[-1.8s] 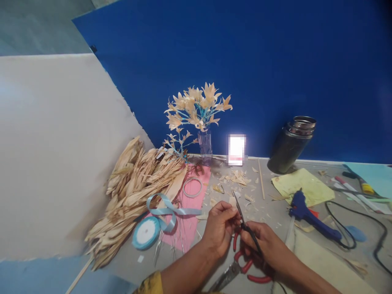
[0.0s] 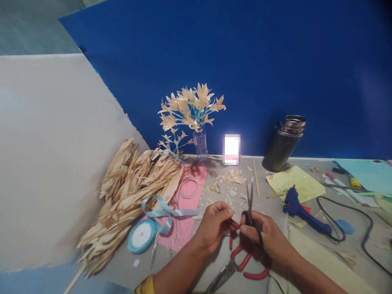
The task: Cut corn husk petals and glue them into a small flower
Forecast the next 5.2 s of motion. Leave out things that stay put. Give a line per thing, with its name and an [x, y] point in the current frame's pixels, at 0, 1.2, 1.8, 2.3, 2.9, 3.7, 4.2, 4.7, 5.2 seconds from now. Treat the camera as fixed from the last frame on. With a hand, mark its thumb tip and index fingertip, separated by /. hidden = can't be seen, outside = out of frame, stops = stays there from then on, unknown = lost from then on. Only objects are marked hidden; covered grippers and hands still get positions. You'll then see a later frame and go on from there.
black-handled scissors: [250, 213] [238, 225] [240, 222] [259, 212] [260, 212] [259, 214] [261, 212] [263, 210] [241, 223]
small corn husk petal: [236, 219] [223, 201] [224, 200] [240, 219] [241, 219] [242, 221] [243, 223] [242, 218] [229, 207]
left hand: [235, 211]/[230, 215] [225, 198]/[219, 203] [224, 198]/[219, 202] [238, 212]/[236, 219] [247, 221]/[238, 222] [248, 222]/[241, 225] [244, 217]/[239, 222] [244, 217]/[237, 222] [229, 205]/[226, 209]
right hand: [239, 226]/[242, 229] [232, 242]/[245, 252] [234, 234]/[246, 247] [243, 222]/[245, 217] [243, 222]/[247, 216] [241, 228]/[247, 220] [244, 226]/[248, 220] [244, 220]/[248, 217] [243, 237]/[245, 250]

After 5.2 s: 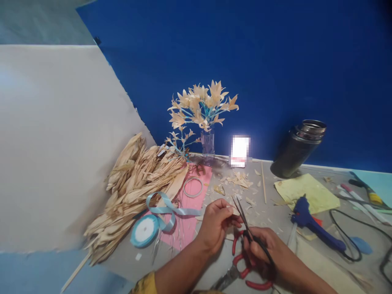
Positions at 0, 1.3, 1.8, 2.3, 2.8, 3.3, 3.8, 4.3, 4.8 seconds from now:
black-handled scissors: [247, 229] [269, 218] [263, 216] [254, 221] [243, 230] [242, 230] [242, 231] [243, 230] [263, 217]
small corn husk petal: [236, 212] [249, 227] [250, 230] [242, 220] [232, 211] [231, 213] [231, 212] [231, 212] [235, 220]
left hand: [236, 209]/[232, 213] [250, 226]/[244, 223] [257, 231]/[253, 226] [247, 221]/[241, 222] [234, 215]/[229, 214] [233, 216]/[230, 216] [233, 218]/[229, 217] [234, 218]/[230, 218] [237, 217]/[233, 216]
right hand: [250, 246]/[250, 257] [250, 225]/[252, 224] [254, 231]/[256, 230] [248, 233]/[249, 245] [238, 240]/[247, 258] [236, 244]/[246, 258] [237, 245]/[246, 261] [238, 244]/[251, 260] [248, 225]/[252, 226]

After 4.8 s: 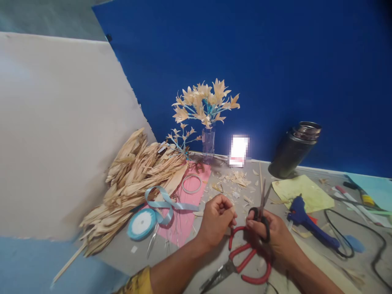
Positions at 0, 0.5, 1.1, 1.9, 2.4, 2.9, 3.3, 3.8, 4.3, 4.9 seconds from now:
black-handled scissors: [260, 212] [264, 210] [274, 208] [264, 206] [269, 215] [267, 213] [274, 196] [245, 225] [270, 198] [263, 206]
small corn husk petal: [233, 213] [247, 219] [250, 222] [246, 212] [253, 226] [248, 221] [233, 179] hidden hidden hidden
pale corn husk strip: hidden hidden hidden hidden hidden hidden hidden [224, 208] [224, 208] [235, 212]
left hand: [235, 210]/[231, 210] [239, 218]/[246, 224] [250, 219]/[241, 221] [246, 218]/[238, 215] [251, 224]/[246, 226] [250, 214]/[242, 221] [237, 179]/[234, 180] [266, 237]/[260, 216] [221, 196]/[228, 197] [236, 211]/[233, 213]
right hand: [245, 219]/[250, 221] [251, 220]/[250, 218] [254, 217]/[257, 216] [250, 215]/[253, 217] [251, 225]/[252, 224] [250, 218]/[253, 222] [259, 201]/[262, 204] [249, 236]/[250, 238] [258, 207]/[257, 205] [249, 219]/[252, 212]

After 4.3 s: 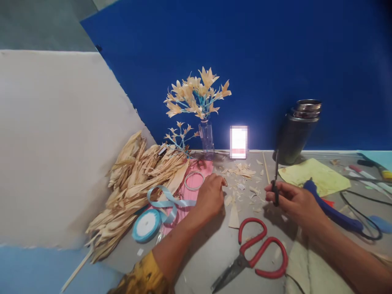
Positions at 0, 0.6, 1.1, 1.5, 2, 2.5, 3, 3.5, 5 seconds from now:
black-handled scissors: [275, 185] [268, 194] [269, 195] [266, 197] [271, 198] [264, 193] [272, 195] [264, 195] [249, 212]
pale corn husk strip: [228, 200] [239, 203] [253, 212] [252, 213] [254, 211] [252, 209] [252, 208] [250, 204] [235, 195]
left hand: [224, 189]/[231, 190] [241, 202]/[238, 205] [244, 212]/[244, 213] [256, 212]/[250, 213] [256, 212]/[253, 213] [248, 209]/[250, 216] [243, 195]/[248, 206] [256, 207]/[248, 210] [239, 194]/[234, 197]
right hand: [263, 195]/[263, 194] [255, 209]/[258, 202] [257, 206]/[260, 202] [253, 212]/[256, 206] [256, 211]/[258, 206] [256, 204]/[256, 207] [256, 206]/[261, 203] [251, 209]/[255, 207] [241, 225]/[257, 239]

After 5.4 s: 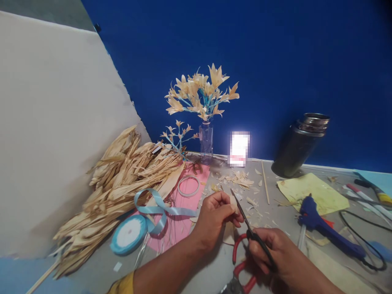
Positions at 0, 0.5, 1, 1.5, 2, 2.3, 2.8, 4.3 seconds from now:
black-handled scissors: [249, 228] [254, 227] [255, 235] [254, 234] [254, 233] [254, 232] [255, 227] [275, 217]
pale corn husk strip: [234, 204] [234, 205] [234, 211] [234, 209] [232, 206] [233, 203] [237, 202] [250, 219]
left hand: [239, 208]/[232, 209] [236, 207]/[230, 209] [233, 216]/[228, 212] [232, 210]/[227, 208] [233, 202]/[225, 205] [235, 201]/[226, 202] [237, 200]/[229, 205] [257, 224]/[247, 225]
right hand: [242, 242]/[261, 262] [260, 240]/[266, 265] [260, 256]/[272, 276] [261, 259]/[272, 276] [261, 255]/[273, 274] [251, 252]/[273, 271] [254, 240]/[271, 267] [254, 229]/[256, 226]

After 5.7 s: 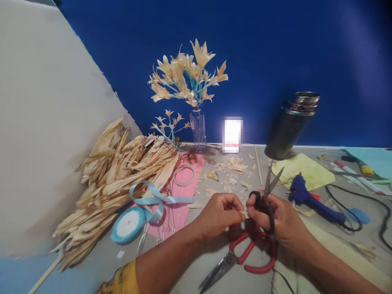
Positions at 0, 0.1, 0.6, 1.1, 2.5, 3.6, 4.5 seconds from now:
black-handled scissors: [265, 201] [267, 198] [242, 213] [242, 213] [264, 197] [242, 207] [258, 195]
pale corn husk strip: [244, 215] [244, 209] [227, 195] [227, 193] [244, 207] [231, 189] [238, 199]
left hand: [248, 216]/[240, 215] [246, 210]/[238, 209] [227, 196]/[222, 195] [228, 193]/[224, 193] [251, 211]/[243, 211] [233, 189]/[228, 195] [241, 201]/[235, 201]
right hand: [245, 211]/[249, 204] [245, 209]/[249, 205] [238, 231]/[251, 240] [234, 232]/[255, 240] [245, 214]/[250, 204] [232, 219]/[245, 229] [241, 207]/[246, 210]

